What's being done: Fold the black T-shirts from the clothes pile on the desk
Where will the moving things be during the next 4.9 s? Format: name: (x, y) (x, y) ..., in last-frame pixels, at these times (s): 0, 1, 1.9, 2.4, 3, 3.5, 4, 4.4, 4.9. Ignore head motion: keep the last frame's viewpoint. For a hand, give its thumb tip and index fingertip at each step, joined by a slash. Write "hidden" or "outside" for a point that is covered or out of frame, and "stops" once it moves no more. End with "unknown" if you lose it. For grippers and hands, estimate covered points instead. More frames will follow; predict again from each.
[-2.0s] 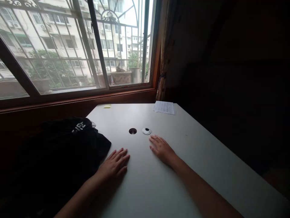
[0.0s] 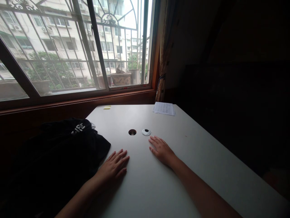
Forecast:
black T-shirt with white LIFE print: (65, 139) (65, 139) (65, 139) (65, 139) (69, 136) (71, 137) (96, 141) (132, 156) (144, 153)

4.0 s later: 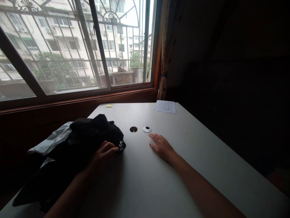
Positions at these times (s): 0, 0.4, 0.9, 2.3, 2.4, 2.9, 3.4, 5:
black T-shirt with white LIFE print: (99, 136) (133, 151) (144, 148) (158, 177) (160, 178) (154, 176) (141, 182) (165, 192)
left hand: (116, 153)/(120, 150) (136, 183)/(147, 177) (124, 158)/(125, 142) (125, 178)/(123, 182) (135, 162)/(136, 159) (135, 153)/(137, 147) unknown
right hand: (151, 144)/(149, 135) (147, 152)/(141, 146) (168, 133)/(167, 131) (207, 162)/(200, 158) (211, 171)/(205, 167) (211, 167)/(206, 166) (197, 170)/(187, 160) (223, 151)/(209, 155)

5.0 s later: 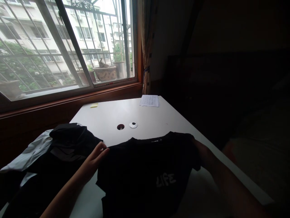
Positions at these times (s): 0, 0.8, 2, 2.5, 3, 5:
black T-shirt with white LIFE print: (146, 177) (157, 190) (139, 146) (141, 164) (142, 167) hidden
left hand: (109, 149)/(106, 153) (102, 173)/(107, 162) (111, 158)/(112, 158) (98, 203)/(103, 179) (101, 209)/(111, 193) (55, 132)/(57, 124)
right hand: (188, 136)/(180, 140) (203, 123)/(198, 122) (166, 154)/(165, 156) (179, 168)/(174, 159) (182, 166)/(176, 161) unknown

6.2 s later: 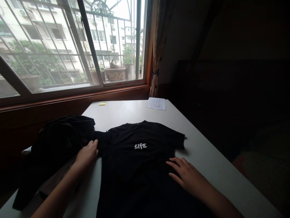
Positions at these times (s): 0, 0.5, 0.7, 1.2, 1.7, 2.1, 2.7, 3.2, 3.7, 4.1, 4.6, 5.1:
left hand: (96, 148)/(98, 144) (115, 137)/(115, 131) (112, 140)/(109, 132) (112, 141)/(111, 135) (131, 133)/(128, 127) (123, 130)/(118, 125) (122, 132)/(118, 127) (120, 134)/(116, 128) unknown
right hand: (170, 173)/(166, 163) (167, 140)/(165, 135) (172, 143)/(171, 136) (181, 148)/(180, 141) (146, 133)/(147, 127) (148, 131)/(149, 125) (149, 131)/(150, 127) stops

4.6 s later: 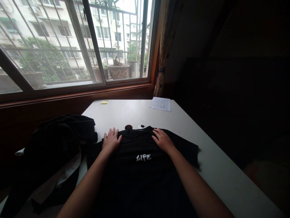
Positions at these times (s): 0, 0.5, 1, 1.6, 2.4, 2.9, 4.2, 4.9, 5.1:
right hand: (153, 136)/(152, 131) (153, 136)/(152, 131) (153, 136)/(152, 132) (153, 136)/(152, 131) (153, 136)/(152, 131) (153, 136)/(152, 131) (153, 136)/(151, 131) (152, 128)/(151, 125) (150, 128)/(152, 127)

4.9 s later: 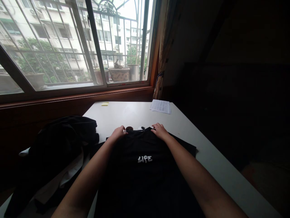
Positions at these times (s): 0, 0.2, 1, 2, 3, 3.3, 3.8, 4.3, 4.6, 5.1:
black T-shirt with white LIFE print: (144, 177) (144, 176) (141, 165) (144, 166) (148, 170) (147, 169) (151, 170) (148, 167) stops
left hand: (127, 133)/(126, 131) (127, 134)/(126, 132) (126, 125)/(125, 123) (135, 127)/(136, 123) (177, 174)/(181, 162) (190, 190)/(195, 177) (133, 148)/(136, 140) (117, 136)/(120, 130) (117, 133)/(120, 127) (124, 145)/(125, 138)
right hand: (152, 130)/(151, 127) (151, 130)/(152, 129) (150, 123)/(150, 122) (185, 141)/(187, 141) (187, 134)/(185, 133) (184, 149)/(180, 144) (184, 142)/(179, 138) (179, 141)/(177, 136) (187, 142)/(184, 138) (168, 144)/(164, 137)

